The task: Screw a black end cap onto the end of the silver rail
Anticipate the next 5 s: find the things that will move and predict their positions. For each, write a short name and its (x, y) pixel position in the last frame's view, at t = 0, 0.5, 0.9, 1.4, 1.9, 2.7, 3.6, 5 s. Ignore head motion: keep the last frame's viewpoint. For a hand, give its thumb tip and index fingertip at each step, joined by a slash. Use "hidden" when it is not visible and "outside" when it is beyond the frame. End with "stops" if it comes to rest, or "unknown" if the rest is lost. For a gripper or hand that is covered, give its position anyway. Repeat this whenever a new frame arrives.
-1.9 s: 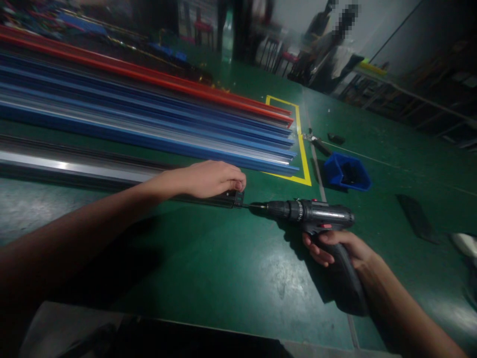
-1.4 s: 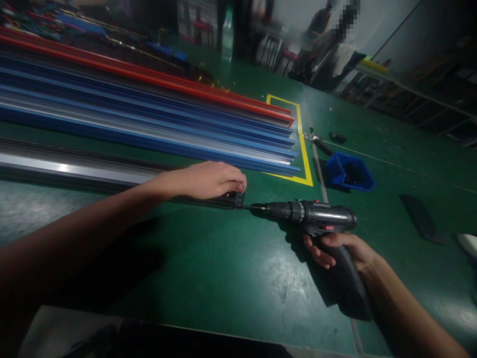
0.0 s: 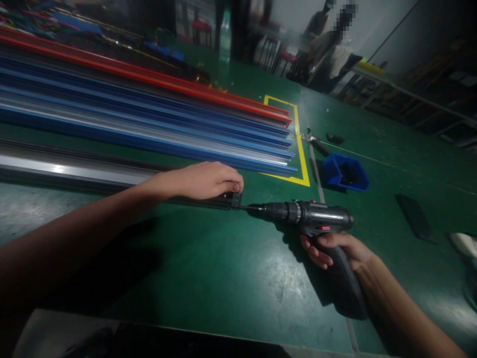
black cordless drill: (317, 219) (318, 219) (318, 219) (319, 219) (318, 219) (319, 221) (322, 223) (392, 202)
left hand: (239, 187)/(240, 195) (238, 186)/(237, 195) (239, 186)/(237, 195) (241, 187)/(237, 194) (242, 187)/(237, 194) (243, 186)/(236, 194) (236, 176)/(243, 183) (311, 201)/(293, 195)
right hand: (321, 242)/(307, 245) (320, 242)/(307, 245) (320, 243)/(307, 245) (320, 242)/(309, 245) (320, 242)/(306, 244) (320, 242)/(308, 245) (326, 246)/(305, 243) (393, 222)/(378, 206)

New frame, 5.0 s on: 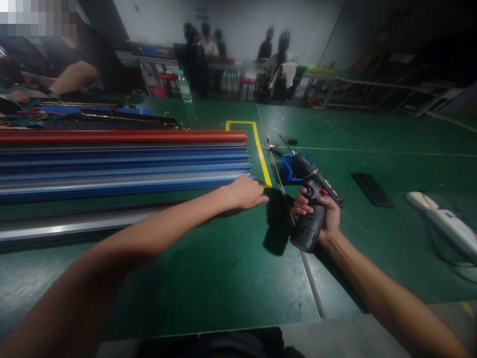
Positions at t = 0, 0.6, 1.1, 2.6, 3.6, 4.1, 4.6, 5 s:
black cordless drill: (314, 185) (311, 184) (281, 194) (265, 205) stops
small screw: hidden hidden (182, 177) (187, 187) stops
left hand: (267, 200)/(256, 198) (258, 200)/(253, 203) (196, 179)/(193, 181) (188, 190)/(187, 188) stops
right hand: (317, 200)/(309, 190) (314, 202)/(306, 192) (281, 209)/(269, 201) (272, 227)/(253, 223) stops

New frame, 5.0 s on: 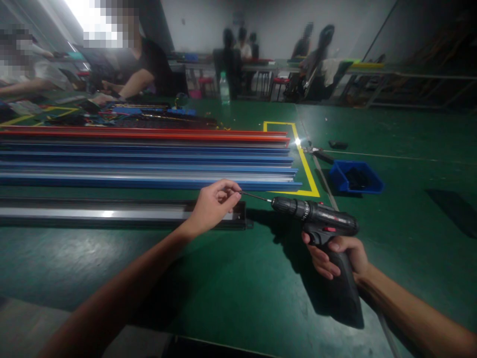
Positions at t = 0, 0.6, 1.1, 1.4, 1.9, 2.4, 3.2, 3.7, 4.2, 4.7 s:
black cordless drill: (323, 220) (321, 220) (325, 219) (343, 211) (334, 212) (330, 212) (325, 212) (327, 212) (338, 212) (338, 214)
small screw: (240, 192) (240, 193) (242, 188) (254, 192) (249, 204) (247, 206) (247, 208) (248, 208) (251, 205) (249, 208)
left hand: (240, 195)/(238, 193) (241, 194)/(241, 191) (234, 184)/(232, 170) (247, 214)/(246, 200) (250, 228)/(246, 206) (250, 228)/(244, 205) (249, 227)/(244, 205) (249, 228)/(244, 205) (251, 220)/(248, 196) (244, 211)/(248, 207)
right hand: (331, 247)/(306, 239) (330, 247)/(305, 238) (333, 246)/(309, 238) (348, 239)/(322, 230) (340, 233)/(322, 232) (340, 235)/(320, 233) (336, 236)/(317, 232) (337, 235)/(318, 232) (350, 237)/(327, 234) (350, 241)/(327, 237)

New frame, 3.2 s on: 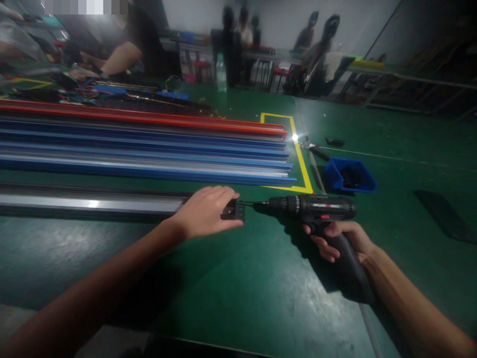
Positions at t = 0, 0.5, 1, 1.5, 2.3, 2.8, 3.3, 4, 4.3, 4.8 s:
black cordless drill: (319, 210) (321, 210) (332, 210) (332, 212) (331, 212) (329, 213) (331, 206) (324, 211) (322, 210) (320, 210)
small screw: (238, 202) (240, 202) (243, 199) (240, 203) (241, 203) (241, 201) (248, 193) (240, 201) stops
left hand: (240, 223)/(236, 199) (240, 223)/(236, 199) (242, 216)/(241, 189) (235, 205)/(240, 201) (236, 207)/(244, 197) (238, 211)/(245, 183) (241, 217)/(238, 197) (241, 221)/(237, 199) (241, 221)/(237, 199) (239, 227)/(237, 198)
right hand: (328, 234)/(309, 230) (329, 233)/(311, 230) (342, 235)/(319, 232) (342, 240)/(319, 236) (342, 241)/(317, 236) (341, 239)/(317, 235) (340, 230)/(319, 225) (332, 234)/(312, 231) (331, 234)/(311, 230) (328, 233)/(308, 229)

